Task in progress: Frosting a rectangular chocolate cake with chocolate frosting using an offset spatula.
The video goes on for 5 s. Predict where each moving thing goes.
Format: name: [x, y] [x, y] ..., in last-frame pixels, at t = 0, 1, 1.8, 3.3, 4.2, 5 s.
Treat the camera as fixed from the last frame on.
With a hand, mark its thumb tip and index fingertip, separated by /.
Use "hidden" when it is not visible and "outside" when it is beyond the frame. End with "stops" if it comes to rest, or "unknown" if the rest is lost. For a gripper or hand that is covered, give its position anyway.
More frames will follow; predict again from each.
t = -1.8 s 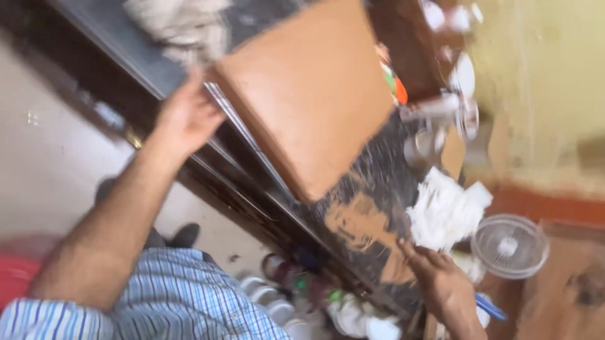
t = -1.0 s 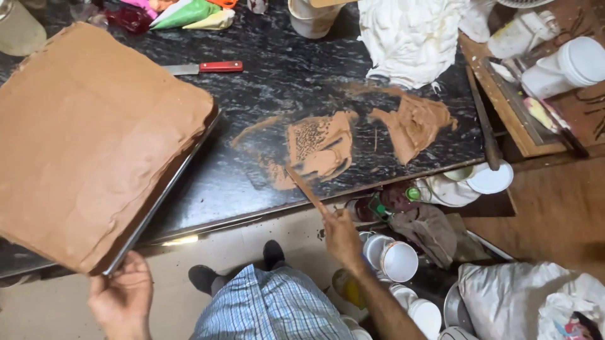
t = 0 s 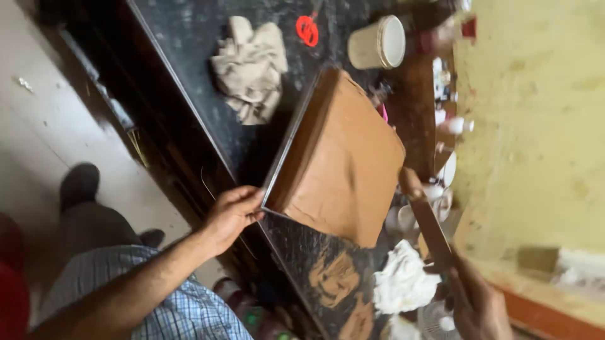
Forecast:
rectangular chocolate cake on board: [340, 161] [319, 136] [323, 131] [304, 144] [316, 185] [306, 177]
long blue-handled spatula: [442, 253] [387, 97] [356, 204] [338, 323] [340, 220] [328, 230]
left hand: [257, 194]/[264, 197] [263, 172]/[269, 181] [266, 167]/[271, 173] [219, 146]/[228, 154] [252, 188]/[259, 195] [256, 175]/[268, 184]
right hand: [450, 274]/[445, 250] [359, 97]/[353, 84] [346, 196]/[326, 174] [331, 331]/[338, 321] [383, 258]/[349, 215] [350, 250]/[323, 211]

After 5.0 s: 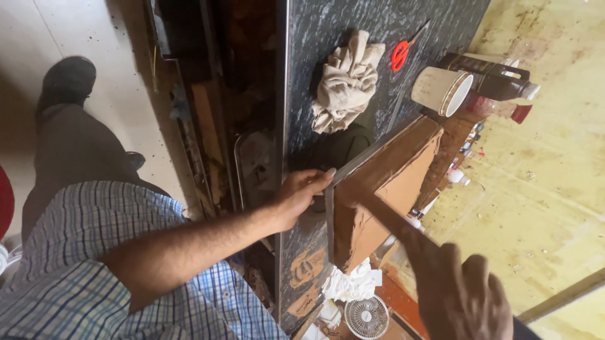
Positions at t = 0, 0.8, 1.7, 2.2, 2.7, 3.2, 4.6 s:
rectangular chocolate cake on board: [380, 189] [375, 196] [295, 121] [292, 119] [328, 157] [323, 152] [352, 176]
long blue-handled spatula: [416, 244] [389, 304] outside [290, 337] [275, 314] [296, 312] outside
left hand: [332, 177]/[333, 187] [320, 144]/[319, 151] [225, 75]/[231, 86] [205, 95]/[213, 114] [257, 190]/[258, 198] [249, 174]/[250, 174] [267, 195]/[275, 204]
right hand: [439, 265]/[412, 225] [398, 317]/[376, 289] outside outside [277, 326]/[282, 315] [275, 321]/[296, 315] outside

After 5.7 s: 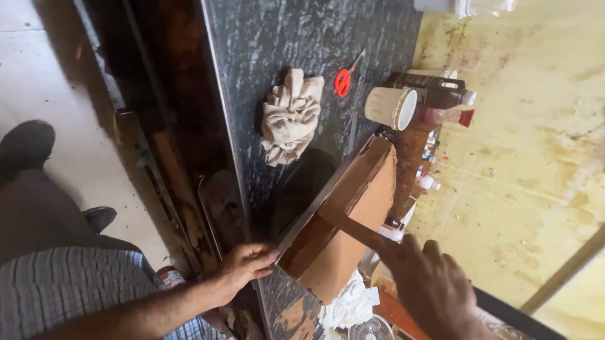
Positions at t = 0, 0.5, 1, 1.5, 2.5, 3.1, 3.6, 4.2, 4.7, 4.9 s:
rectangular chocolate cake on board: [345, 217] [343, 212] [342, 204] [336, 214] [313, 191] [338, 251] [337, 259] [342, 254] [340, 266] [340, 269]
long blue-handled spatula: [406, 260] [437, 205] [411, 274] [357, 333] outside outside [391, 302] outside outside outside
left hand: [273, 255]/[277, 259] [274, 255]/[277, 260] [273, 252]/[279, 253] [256, 244]/[261, 245] [257, 242]/[265, 242] [258, 280]/[264, 284] [271, 271]/[275, 282] [277, 269]/[279, 278] [284, 253]/[286, 263] [284, 250]/[284, 261]
right hand: [403, 257]/[376, 232] [424, 196]/[399, 178] [385, 263]/[369, 243] unknown

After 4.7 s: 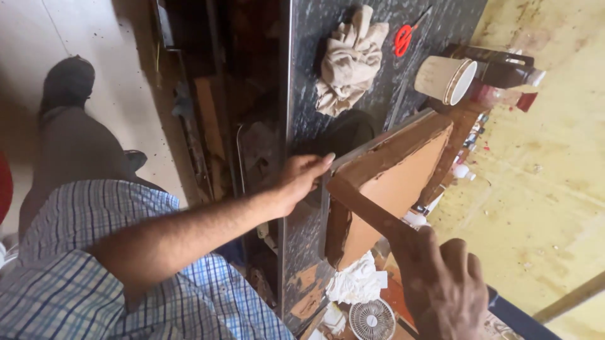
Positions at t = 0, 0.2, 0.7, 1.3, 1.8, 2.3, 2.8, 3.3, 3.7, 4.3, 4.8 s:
rectangular chocolate cake on board: [386, 184] [385, 187] [354, 169] [308, 119] [342, 132] [350, 148] [342, 138] [347, 144] [359, 161] [368, 184] [357, 180]
long blue-handled spatula: [406, 238] [397, 269] outside outside [319, 339] [311, 302] [306, 280] [328, 324] [316, 338] [409, 324] [454, 222]
left hand: [333, 161]/[333, 173] [334, 156]/[332, 169] [298, 123]/[299, 131] [282, 123]/[279, 113] [287, 203]/[280, 206] [273, 228]/[279, 219] [267, 228]/[293, 213] [254, 185]/[246, 171] [298, 186]/[306, 183] [289, 214]/[293, 215] [293, 217]/[297, 220]
right hand: [413, 256]/[389, 224] [401, 284]/[381, 247] outside/[379, 323] outside outside [304, 328]/[304, 319] [290, 297]/[306, 289] outside/[324, 329] outside outside/[398, 335] [454, 229]/[431, 193]

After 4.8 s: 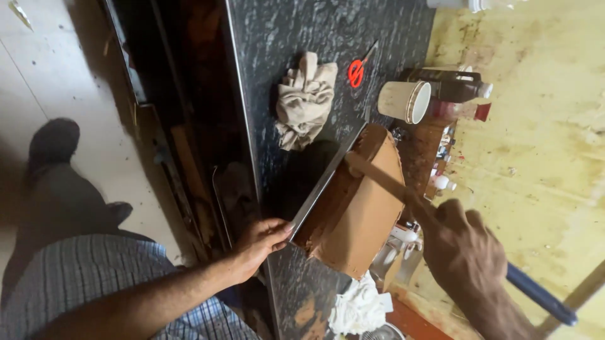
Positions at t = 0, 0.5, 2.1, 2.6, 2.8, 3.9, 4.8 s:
rectangular chocolate cake on board: [352, 198] [356, 190] [344, 179] [304, 161] [303, 150] [336, 188] [350, 228]
long blue-handled spatula: [435, 217] [396, 214] outside outside outside outside [373, 277]
left hand: [290, 228]/[294, 232] [290, 209]/[295, 216] [261, 195]/[266, 195] [220, 164]/[227, 168] [211, 151]/[219, 156] [260, 207]/[268, 209] [276, 235]/[284, 239]
right hand: [435, 224]/[411, 192] [395, 227]/[377, 193] outside outside outside outside [381, 293]/[357, 250]

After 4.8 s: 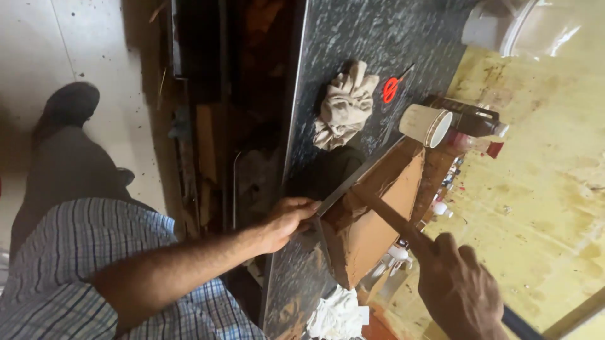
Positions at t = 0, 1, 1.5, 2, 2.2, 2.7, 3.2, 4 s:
rectangular chocolate cake on board: [371, 210] [374, 205] [377, 196] [372, 188] [360, 179] [379, 208] [383, 226] [389, 218]
long blue-handled spatula: [421, 244] [388, 259] [409, 253] [383, 304] outside outside [286, 324] [291, 296]
left hand: [317, 206]/[323, 211] [321, 199]/[324, 206] [329, 173]/[333, 182] [318, 135]/[319, 147] [290, 119]/[291, 126] [267, 171]/[275, 176] [273, 212]/[276, 212] [210, 203]/[212, 189]
right hand: [428, 256]/[405, 220] [408, 280]/[381, 240] [422, 272]/[392, 240] [389, 321]/[374, 289] outside/[361, 320] outside outside [276, 327]/[290, 313]

